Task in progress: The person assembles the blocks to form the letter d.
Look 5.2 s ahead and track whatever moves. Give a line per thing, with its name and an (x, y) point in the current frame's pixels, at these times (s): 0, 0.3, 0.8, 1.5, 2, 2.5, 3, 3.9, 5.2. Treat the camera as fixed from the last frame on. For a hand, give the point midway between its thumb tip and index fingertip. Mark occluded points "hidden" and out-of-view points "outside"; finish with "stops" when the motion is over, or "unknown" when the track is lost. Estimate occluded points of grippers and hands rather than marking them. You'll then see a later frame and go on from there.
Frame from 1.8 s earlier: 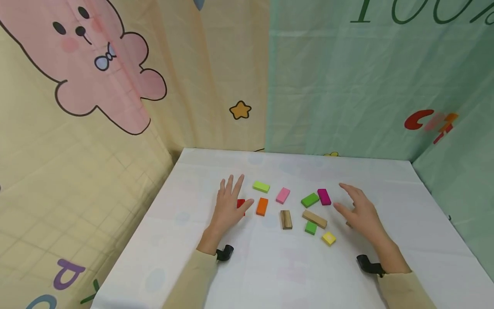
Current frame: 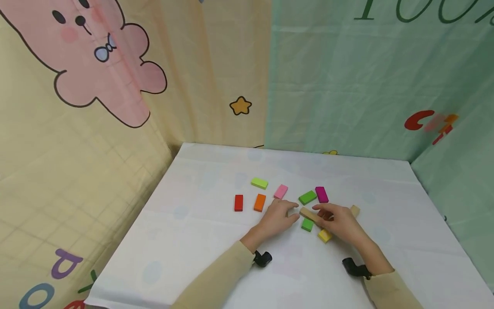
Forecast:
left hand: (298, 212) (299, 214) (300, 215) (302, 215) (308, 219) (314, 222) stops
right hand: (314, 216) (314, 217) (313, 217) (313, 216) (313, 217) (316, 217) (315, 216) (330, 206) (352, 212)

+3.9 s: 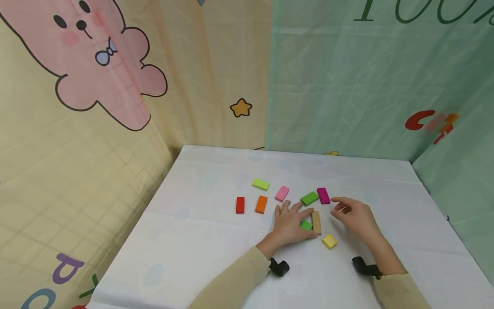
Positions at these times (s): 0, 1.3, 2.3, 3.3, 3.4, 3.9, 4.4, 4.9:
plain natural wooden block: hidden (354, 215) (349, 214) (340, 212) (340, 210) (329, 199) (319, 196) (315, 199)
magenta block: (323, 196) (323, 196) (323, 196) (323, 196) (323, 196) (321, 194) (311, 192) (307, 192)
green rectangular block: (310, 198) (310, 198) (310, 198) (310, 198) (310, 198) (308, 197) (302, 194) (298, 193)
right hand: (331, 207) (354, 212) (348, 215) (338, 214) (337, 212) (325, 201) (315, 197) (310, 200)

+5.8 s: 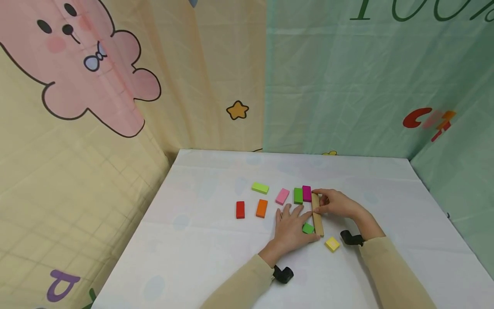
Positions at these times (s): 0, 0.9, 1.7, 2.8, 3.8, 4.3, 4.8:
magenta block: (306, 193) (306, 193) (306, 193) (305, 189) (308, 183) (312, 183) (312, 185)
right hand: (312, 202) (315, 198) (304, 192) (302, 191) (305, 184) (308, 184) (309, 186)

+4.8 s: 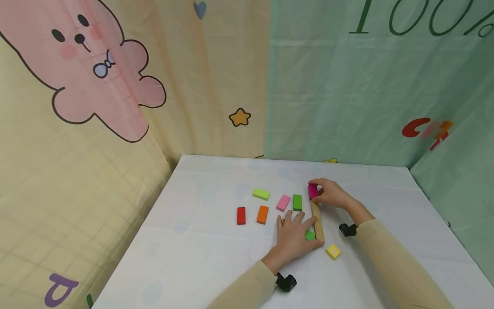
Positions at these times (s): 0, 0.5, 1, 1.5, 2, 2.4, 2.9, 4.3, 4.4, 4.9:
right hand: (310, 192) (309, 193) (310, 194) (309, 193) (310, 194) (310, 193) (309, 190) (294, 203) stops

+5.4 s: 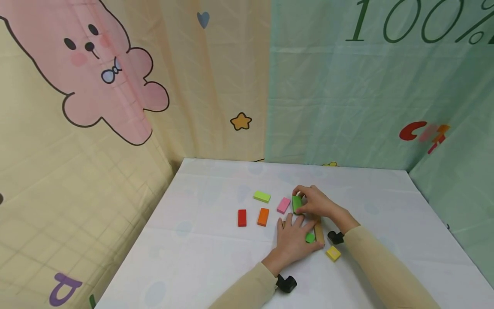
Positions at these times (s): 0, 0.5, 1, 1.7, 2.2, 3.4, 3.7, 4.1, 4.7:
green rectangular block: (297, 203) (295, 204) (295, 202) (301, 191) (306, 184) (312, 182) stops
right hand: (293, 205) (291, 203) (291, 198) (298, 187) (304, 180) (312, 178) (312, 179) (310, 182) (309, 183)

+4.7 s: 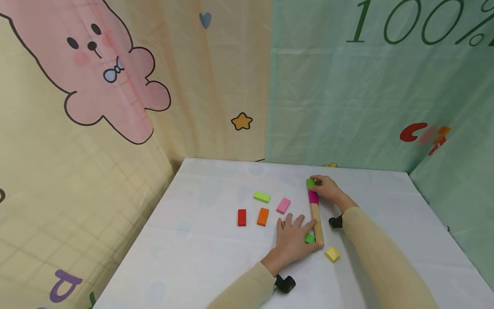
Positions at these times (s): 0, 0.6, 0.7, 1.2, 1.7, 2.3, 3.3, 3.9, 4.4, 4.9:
light pink block: (283, 205) (283, 205) (283, 205) (283, 205) (283, 205) (283, 205) (287, 206) (288, 207) (290, 205) (293, 201)
right hand: (309, 183) (311, 183) (312, 183) (311, 187) (314, 197) (317, 218) (315, 225) stops

